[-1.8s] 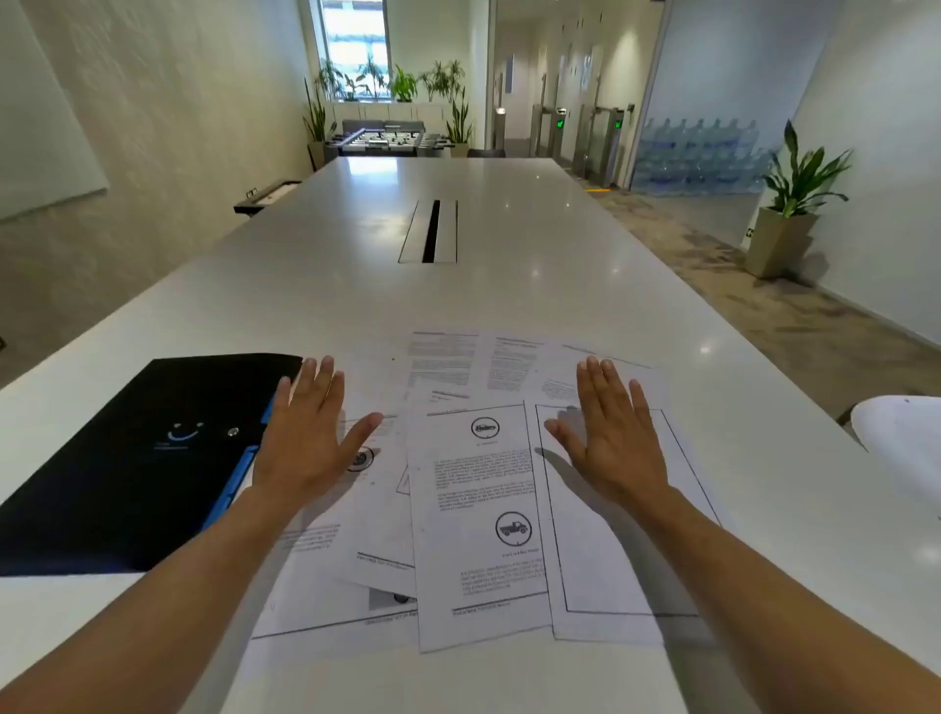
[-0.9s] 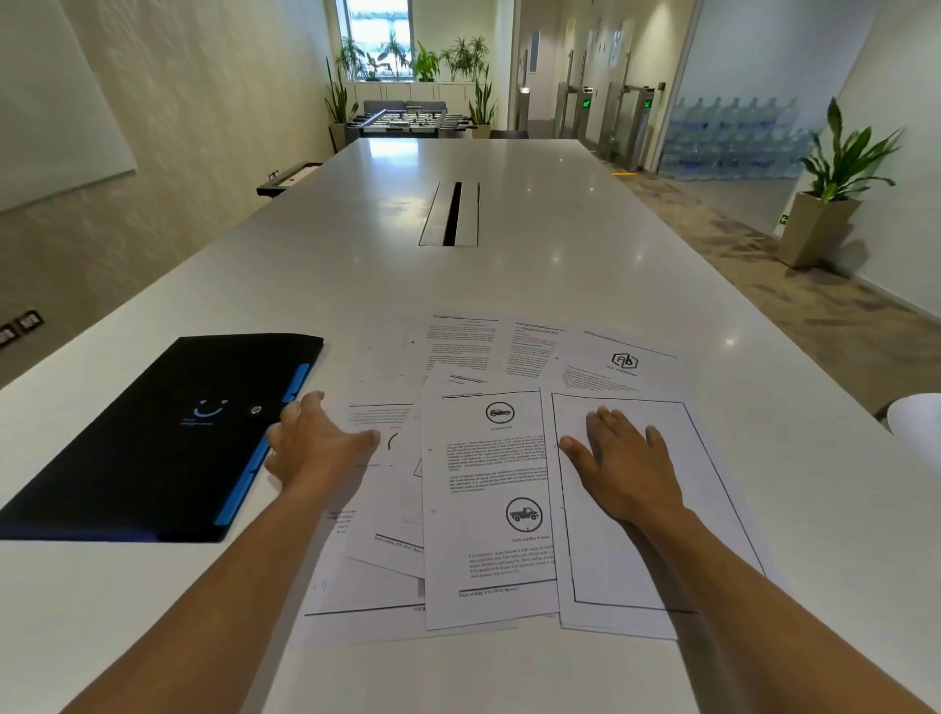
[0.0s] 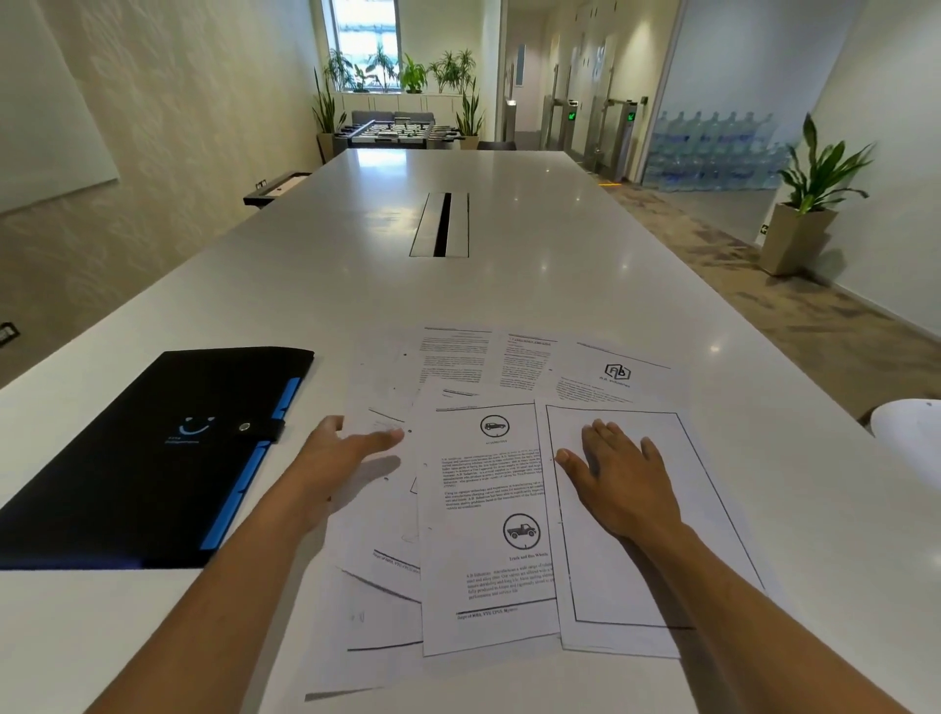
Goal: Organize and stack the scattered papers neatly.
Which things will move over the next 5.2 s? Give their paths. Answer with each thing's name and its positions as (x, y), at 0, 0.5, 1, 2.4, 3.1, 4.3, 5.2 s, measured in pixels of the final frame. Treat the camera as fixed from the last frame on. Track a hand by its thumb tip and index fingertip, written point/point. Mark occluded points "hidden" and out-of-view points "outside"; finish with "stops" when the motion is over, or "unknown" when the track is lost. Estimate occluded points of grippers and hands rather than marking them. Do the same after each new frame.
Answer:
paper stack with Bibliography cover: (635, 518) (607, 513) (570, 505) (500, 501) (511, 345) (507, 360) (510, 351)
left hand: (400, 433)/(358, 418) (422, 463)/(401, 435) (416, 459)/(399, 442) (447, 472)/(411, 419) (441, 334)/(397, 273) (454, 323)/(425, 291) (442, 340)/(437, 323)
right hand: (566, 449)/(587, 422) (534, 449)/(558, 419) (559, 441)/(586, 413) (500, 464)/(536, 404) (581, 334)/(589, 297) (568, 384)/(593, 322) (563, 386)/(569, 355)

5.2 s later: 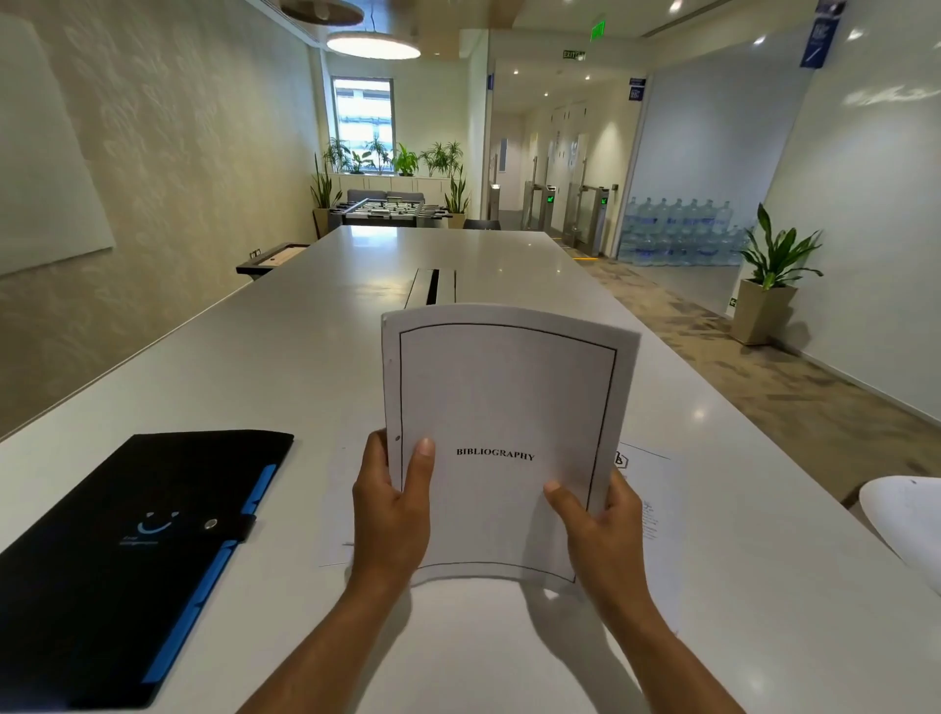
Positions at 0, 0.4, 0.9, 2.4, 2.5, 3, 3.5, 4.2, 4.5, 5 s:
paper stack with Bibliography cover: (497, 450) (564, 477) (583, 535) (584, 526) (600, 514) (644, 411) (512, 479) (486, 512) (498, 462) (505, 492)
printed text sheets: (341, 501) (421, 468) (423, 472) (410, 345) (430, 390) (443, 491) (394, 482) (399, 444) (404, 384) (410, 416)
left hand: (426, 438)/(422, 422) (401, 476)/(371, 464) (402, 510)/(333, 473) (359, 404)/(327, 367) (377, 439)/(347, 405) (403, 529)/(383, 483) (405, 523)/(386, 492) (418, 518)/(401, 467) (422, 473)/(403, 415) (433, 522)/(427, 444)
right hand: (551, 484)/(557, 452) (607, 509)/(618, 482) (652, 547)/(663, 524) (648, 545)/(662, 519) (662, 532)/(673, 506) (713, 426)/(728, 383) (571, 500)/(589, 468) (544, 519)/(542, 512) (542, 481)/(529, 480) (551, 502)/(543, 471)

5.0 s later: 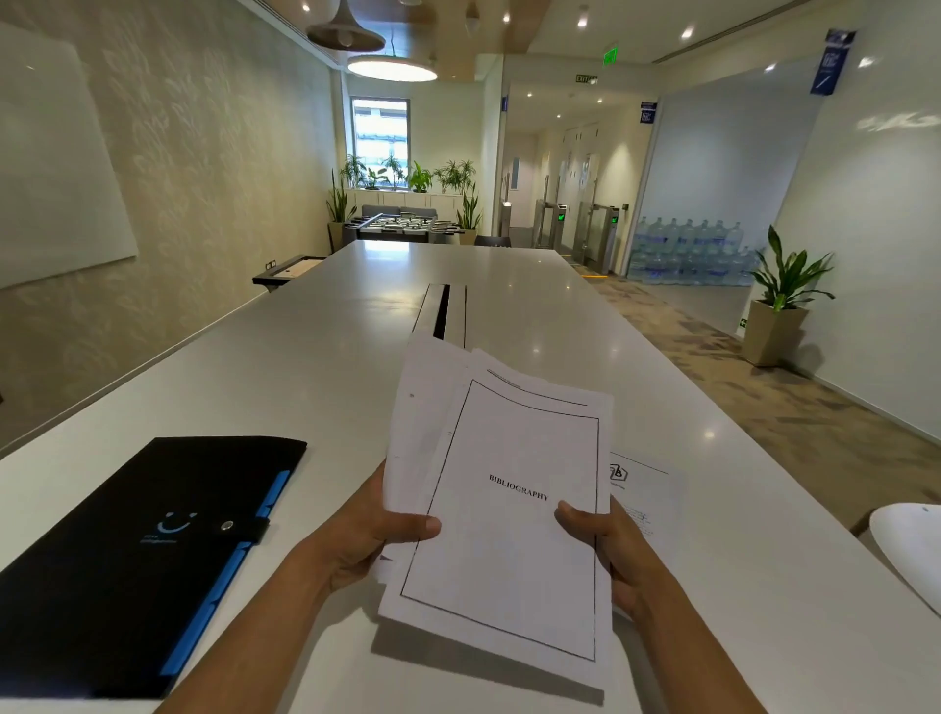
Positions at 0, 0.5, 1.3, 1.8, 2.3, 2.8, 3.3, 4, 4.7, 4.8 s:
paper stack with Bibliography cover: (512, 504) (515, 484) (511, 469) (513, 466) (506, 456) (413, 492) (394, 535) (386, 528) stops
sheets with AB logo page: (644, 504) (644, 504) (644, 504) (644, 504) (644, 504) (598, 520) (591, 517) (608, 512) (597, 504) (597, 503)
left hand: (442, 530)/(437, 455) (439, 491)/(421, 436) (451, 443)/(432, 407) (449, 466)/(440, 428) (446, 469)/(439, 444) (364, 489)/(345, 466) (347, 536)/(309, 491) (541, 493)/(495, 461) (541, 494)/(512, 476) (546, 497)/(519, 481)
right hand: (556, 515)/(548, 485) (558, 484)/(565, 461) (580, 465)/(595, 423) (559, 487)/(580, 441) (544, 514)/(563, 475) (623, 531)/(664, 519) (600, 549)/(663, 528) (603, 547)/(660, 526) (599, 546)/(655, 508) (601, 548)/(654, 510)

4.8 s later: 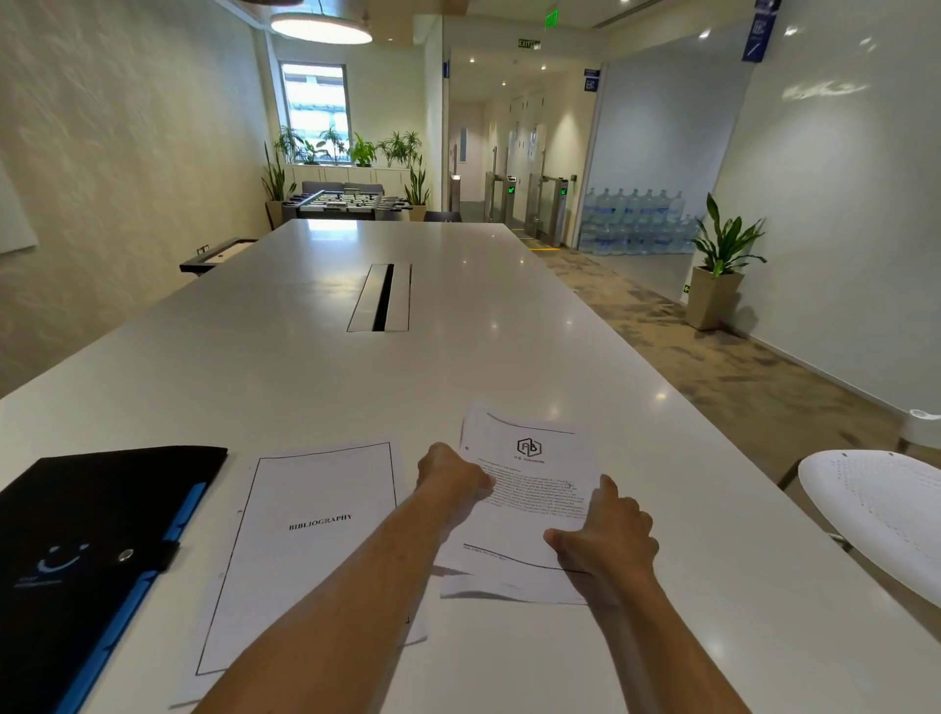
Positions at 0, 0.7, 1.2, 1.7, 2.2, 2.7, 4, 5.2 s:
paper stack with Bibliography cover: (306, 539) (306, 539) (306, 539) (306, 539) (323, 538) (303, 552) (293, 361) (415, 547)
sheets with AB logo page: (523, 501) (529, 443) (497, 432) (503, 430) (468, 490) (412, 548) (432, 549) hidden
left hand: (489, 484)/(461, 469) (489, 445)/(478, 406) (448, 420)/(419, 379) (443, 444)/(420, 421) (296, 524)/(238, 508) (316, 534)/(239, 487) (236, 336)/(219, 282) (362, 520)/(329, 499)
right hand: (545, 532)/(597, 488) (578, 472)/(577, 452) (564, 429)/(583, 408) (556, 460)/(568, 437) (526, 506)/(527, 483) (476, 528)/(483, 506) (490, 532)/(483, 506) (478, 538)/(473, 521)

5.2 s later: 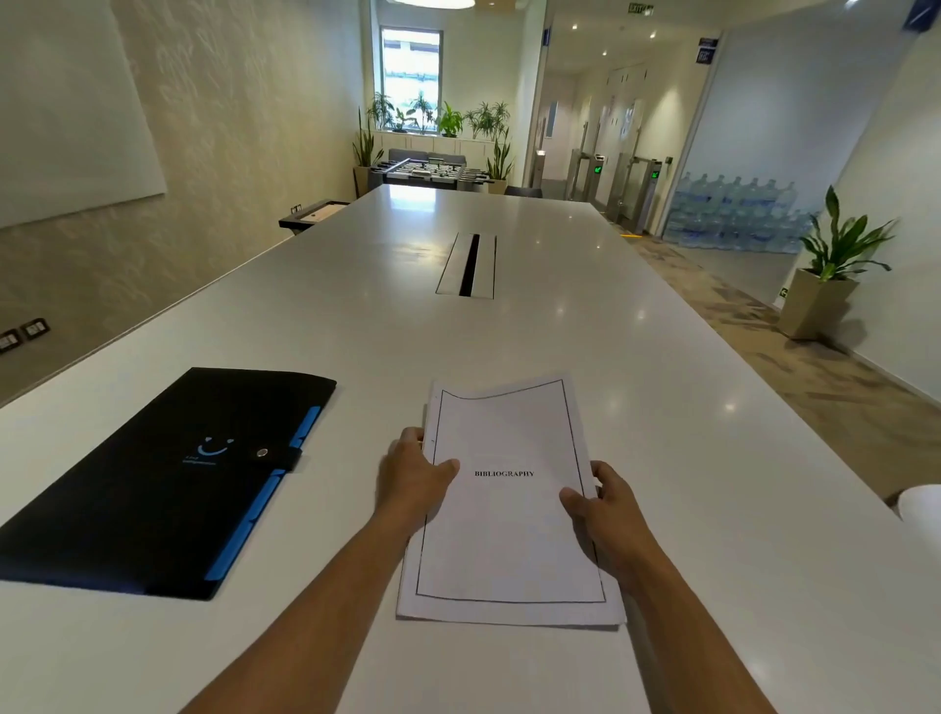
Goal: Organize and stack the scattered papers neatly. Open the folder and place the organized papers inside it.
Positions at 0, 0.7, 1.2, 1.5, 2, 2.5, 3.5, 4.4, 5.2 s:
paper stack with Bibliography cover: (506, 489) (526, 395) (523, 399) (503, 457) (493, 472) (500, 475) stops
black folder with blue dividers: (182, 471) (182, 471) (182, 471) (182, 471) (182, 471) (157, 473) (239, 473) (241, 471) (254, 473)
left hand: (457, 459)/(427, 436) (474, 372)/(463, 347) (462, 389)/(454, 398) (437, 448)/(427, 423) (435, 481)/(426, 438) (281, 423)/(285, 408) (313, 464)/(304, 427) (345, 465)/(351, 432) (363, 485)/(377, 443)
right hand: (564, 492)/(559, 477) (580, 422)/(603, 390) (573, 440)/(582, 424) (564, 479)/(574, 455) (563, 505)/(573, 494) (402, 434)/(414, 430) (311, 456)/(340, 466) (385, 446)/(383, 431) (392, 452)/(386, 444)

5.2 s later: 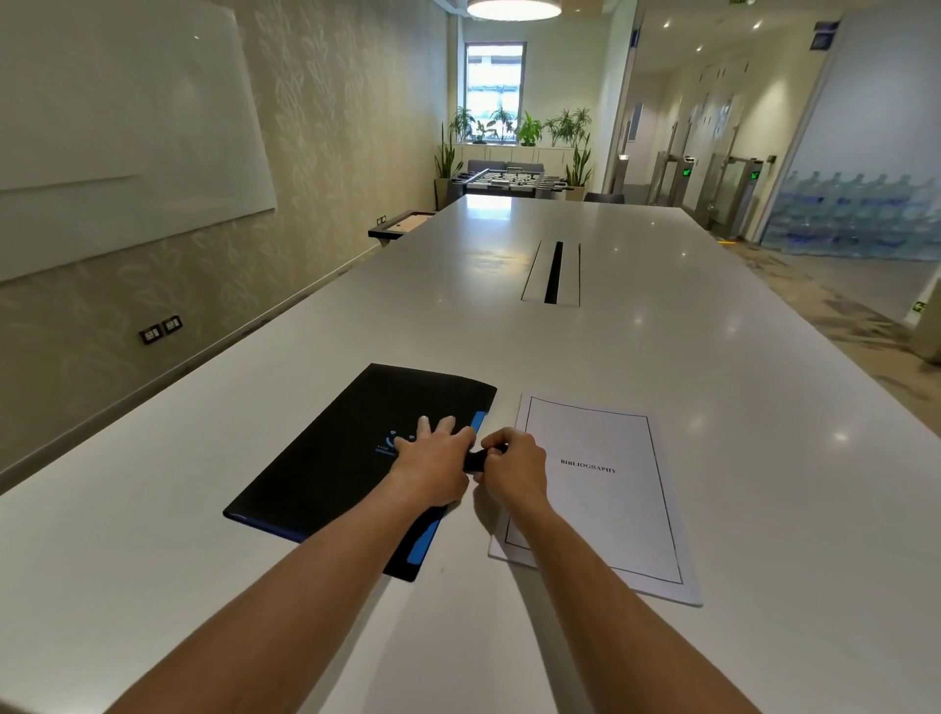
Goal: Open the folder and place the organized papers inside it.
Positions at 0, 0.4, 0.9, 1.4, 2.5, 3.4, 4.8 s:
paper stack with Bibliography cover: (594, 483) (594, 483) (594, 483) (594, 483) (586, 478) (599, 451) (557, 539)
black folder with blue dividers: (368, 459) (370, 440) (389, 438) (404, 439) (393, 451) (393, 452) (506, 468)
left hand: (459, 480)/(472, 441) (447, 393)/(436, 376) (426, 421)/(421, 343) (439, 397)/(456, 344) (515, 480)/(472, 453) (465, 448)/(463, 438) (577, 427)/(567, 421)
right hand: (488, 451)/(482, 443) (501, 437)/(488, 428) (500, 426)/(486, 418) (506, 428)/(501, 418) (656, 470)/(675, 486) (669, 467)/(663, 447) (534, 459)/(534, 452)

